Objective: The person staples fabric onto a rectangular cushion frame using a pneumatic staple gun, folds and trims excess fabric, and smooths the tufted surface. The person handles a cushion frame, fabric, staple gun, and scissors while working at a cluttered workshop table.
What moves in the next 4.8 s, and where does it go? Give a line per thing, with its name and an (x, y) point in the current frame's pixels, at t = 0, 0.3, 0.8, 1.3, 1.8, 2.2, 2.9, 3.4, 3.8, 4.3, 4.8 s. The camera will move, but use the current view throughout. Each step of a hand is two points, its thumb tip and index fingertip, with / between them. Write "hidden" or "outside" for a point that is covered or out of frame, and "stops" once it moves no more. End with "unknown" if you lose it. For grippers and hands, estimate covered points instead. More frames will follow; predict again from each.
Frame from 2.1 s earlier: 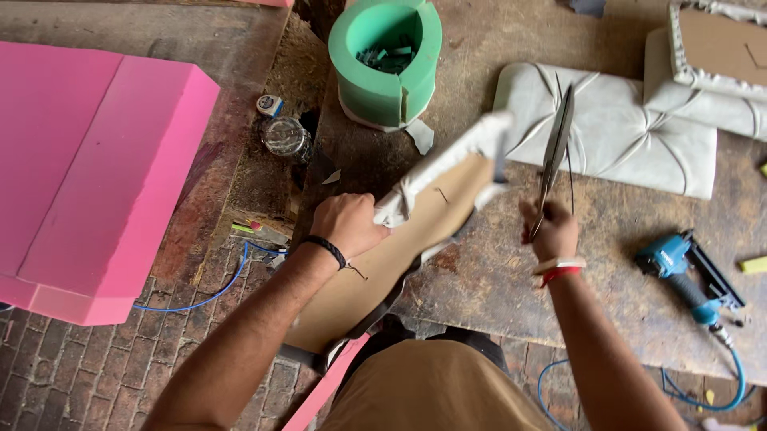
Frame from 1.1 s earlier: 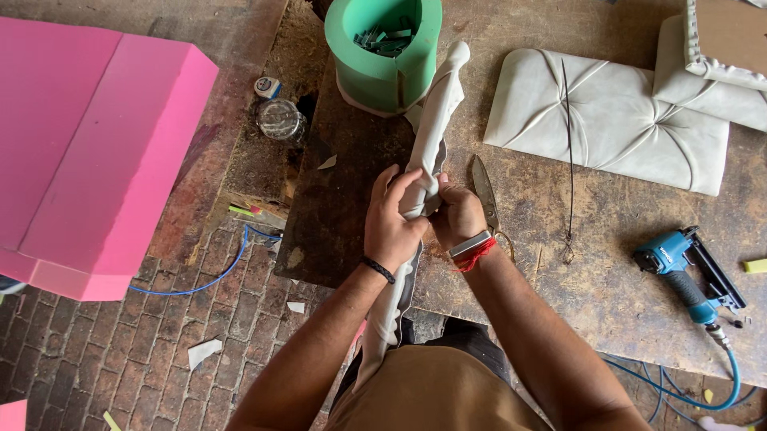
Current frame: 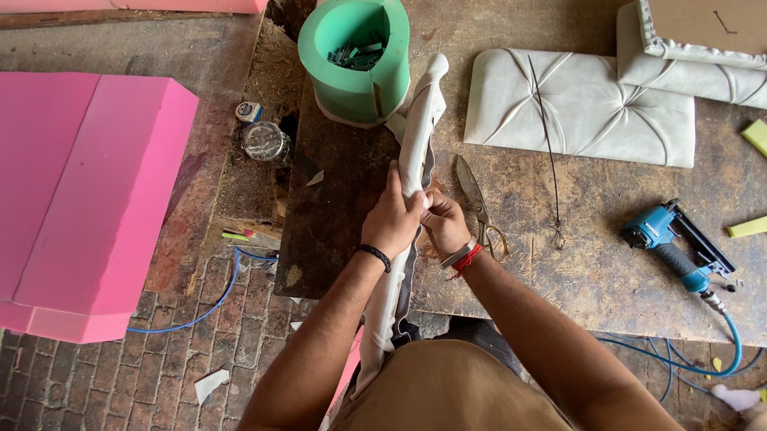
white tufted cushion panel with board backing: (403, 215) (407, 221) (412, 220) (402, 219) (397, 221) (401, 221) (422, 224) (475, 211) (457, 261) (433, 284) (428, 293)
blue pneumatic staple gun: (674, 244) (674, 244) (675, 225) (520, 215) (450, 185) (448, 199) (546, 226) (589, 265) (589, 265) (589, 265) (567, 242)
left hand: (421, 194)/(390, 159) (413, 202)/(385, 152) (409, 202)/(385, 143) (402, 205)/(380, 147) (403, 208)/(380, 148) (401, 211)/(381, 148) (439, 228)/(408, 172) (480, 180)/(460, 162) (440, 238)/(418, 213) (402, 228)/(401, 227) (392, 295)/(390, 261)
right hand: (414, 206)/(414, 205) (502, 209)/(502, 201) (627, 234)/(703, 192) (523, 232)/(524, 198) (452, 203)/(449, 176) (451, 221)/(445, 191) (538, 248)/(544, 205) (511, 276)/(505, 223) (527, 225)/(504, 199) (506, 242)/(518, 219) (562, 265)/(563, 253)

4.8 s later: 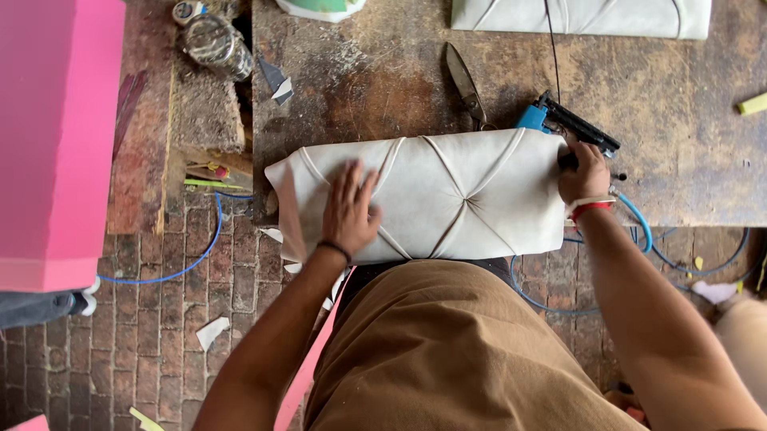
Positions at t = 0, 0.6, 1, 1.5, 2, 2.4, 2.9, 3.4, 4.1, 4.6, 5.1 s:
white tufted cushion panel with board backing: (417, 198) (418, 194) (433, 180) (428, 75) (415, 97) (387, 95) (379, 102) (377, 109) (381, 103) (377, 98) (389, 102)
blue pneumatic staple gun: (566, 134) (590, 123) (594, 123) (593, 122) (607, 115) (607, 115) (607, 115) (607, 115) outside outside outside
left hand: (378, 203)/(373, 165) (371, 242)/(376, 205) (379, 241)/(372, 196) (373, 204)/(342, 182) (430, 78)/(385, 30) outside outside (367, 19)/outside (371, 11)/outside (375, 15)/outside (400, 33)/outside
right hand: (564, 150)/(565, 136) (580, 157)/(594, 123) (582, 151)/(600, 125) (600, 149)/(609, 119) outside outside outside (526, 107)/(538, 98) outside outside (449, 24)/(443, 1)

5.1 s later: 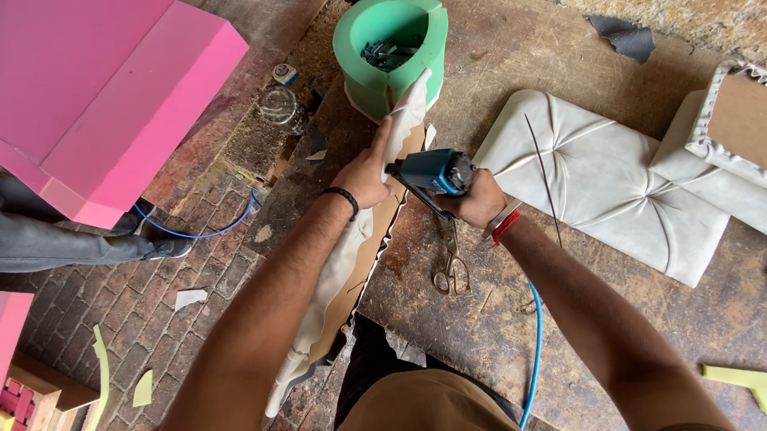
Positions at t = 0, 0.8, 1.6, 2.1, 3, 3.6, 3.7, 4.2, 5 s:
white tufted cushion panel with board backing: (360, 239) (357, 246) (421, 197) (466, 206) (433, 178) (442, 174) (442, 173) (453, 170) (460, 183)
blue pneumatic staple gun: (430, 180) (416, 221) (533, 310) (538, 320) (538, 320) (538, 320) (535, 315) (516, 207) (486, 228)
left hand: (395, 192)/(385, 116) (365, 238)/(356, 166) (418, 192)/(417, 143) (442, 240)/(438, 201) (430, 188)/(419, 146) (422, 209)/(425, 148) (422, 209)/(424, 149) (431, 210)/(432, 151) (430, 244)/(417, 183)
right hand: (437, 202)/(442, 182) (422, 245)/(429, 228) (509, 326)/(530, 292) (484, 217)/(462, 221) (440, 189)/(429, 193) (489, 331)/(518, 294) (503, 337)/(535, 295) (499, 221)/(504, 196) (472, 242)/(480, 211)

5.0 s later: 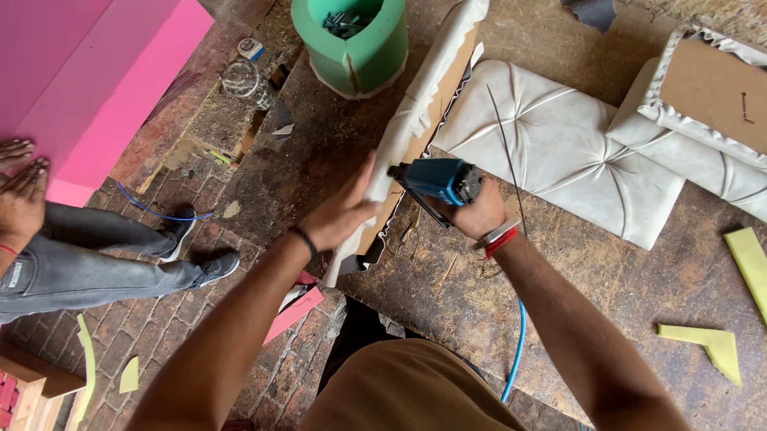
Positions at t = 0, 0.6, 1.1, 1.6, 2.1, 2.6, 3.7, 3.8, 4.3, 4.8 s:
white tufted cushion panel with board backing: (410, 144) (403, 152) (405, 149) (401, 152) (386, 152) (375, 155) (372, 227) (365, 227) (361, 225) (361, 222)
large metal scissors: (403, 206) (403, 206) (403, 206) (403, 206) (403, 206) (400, 218) (284, 338) (254, 333) (175, 311) (166, 311)
blue pneumatic staple gun: (434, 187) (414, 222) (412, 240) (415, 239) (501, 275) (507, 291) stops
left hand: (382, 205)/(368, 145) (362, 228)/(353, 166) (357, 252)/(351, 185) (352, 247)/(343, 185) (338, 231)/(317, 188) (319, 256)/(300, 210) (272, 256)/(261, 225) (255, 255)/(249, 230) (254, 254)/(252, 243) (257, 255)/(252, 254)
right hand: (423, 202)/(432, 173) (408, 239)/(419, 215) (404, 256)/(409, 229) (406, 254)/(415, 233) (476, 289)/(500, 260) (398, 249)/(397, 222) (354, 370)/(370, 384) (332, 356)/(351, 372) (283, 324)/(303, 345) (274, 327)/(295, 347)

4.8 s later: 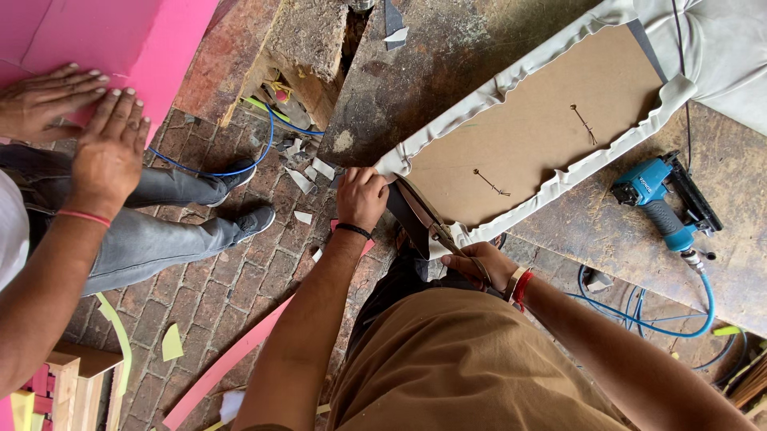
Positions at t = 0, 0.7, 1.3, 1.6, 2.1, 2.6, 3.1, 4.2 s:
white tufted cushion panel with board backing: (530, 132) (530, 133) (525, 131) (528, 129) (523, 143) (523, 167) (519, 220) (516, 225)
large metal scissors: (441, 232) (436, 216) (453, 160) (389, 140) (393, 181) (563, 345) outside outside
white fabric corner scrap: hidden hidden hidden hidden hidden hidden (487, 289) (470, 289)
left hand: (386, 184)/(382, 184) (389, 187)/(386, 189) (369, 158)/(364, 158) (365, 159)/(364, 157) (358, 162)/(352, 157) (419, 251)/(413, 251) (494, 313)/(480, 317) (477, 312)/(469, 314)
right hand: (442, 258)/(467, 276) (437, 249)/(466, 266) (490, 199)/(505, 172) (424, 161)/(439, 132) (429, 207)/(443, 188) (489, 332)/(492, 345) outside (474, 408)/(447, 414)

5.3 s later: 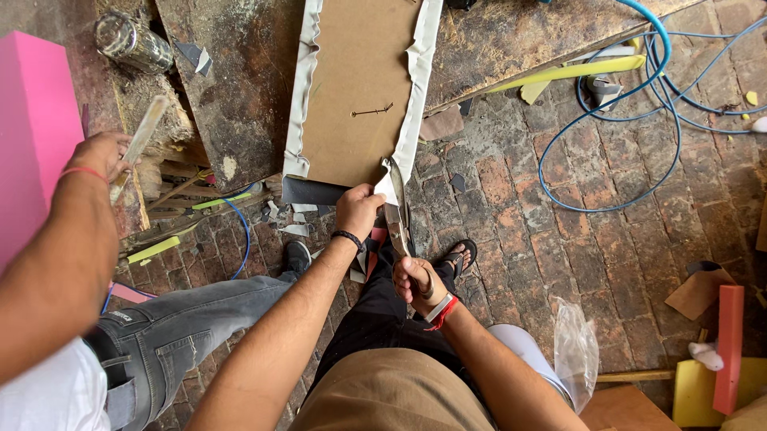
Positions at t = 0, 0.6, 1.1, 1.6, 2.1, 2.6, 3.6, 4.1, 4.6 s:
white tufted cushion panel with board backing: (362, 86) (362, 87) (364, 69) (362, 50) (362, 50) (363, 46) (363, 42) (363, 40) (356, 38)
large metal scissors: (401, 227) (404, 241) (398, 214) (421, 222) (467, 195) (434, 164) (423, 103) (422, 104) (429, 106)
white fabric corner scrap: (386, 187) (378, 183) (375, 188) (362, 214) (412, 180) (456, 147) stops
left hand: (385, 190)/(383, 198) (386, 194)/(385, 199) (385, 197)/(381, 196) (360, 215)/(355, 226) (413, 183)/(406, 189) (419, 41)/(412, 35) (411, 61)/(405, 66) (410, 62)/(405, 68) (392, 64)/(385, 72)
right hand: (405, 255)/(404, 276) (413, 263)/(410, 284) (409, 235)/(400, 257) (420, 252)/(434, 273) (463, 226)/(482, 249) (457, 189)/(450, 218) (448, 117)/(422, 149) (436, 116)/(425, 146) (432, 136)/(451, 157)

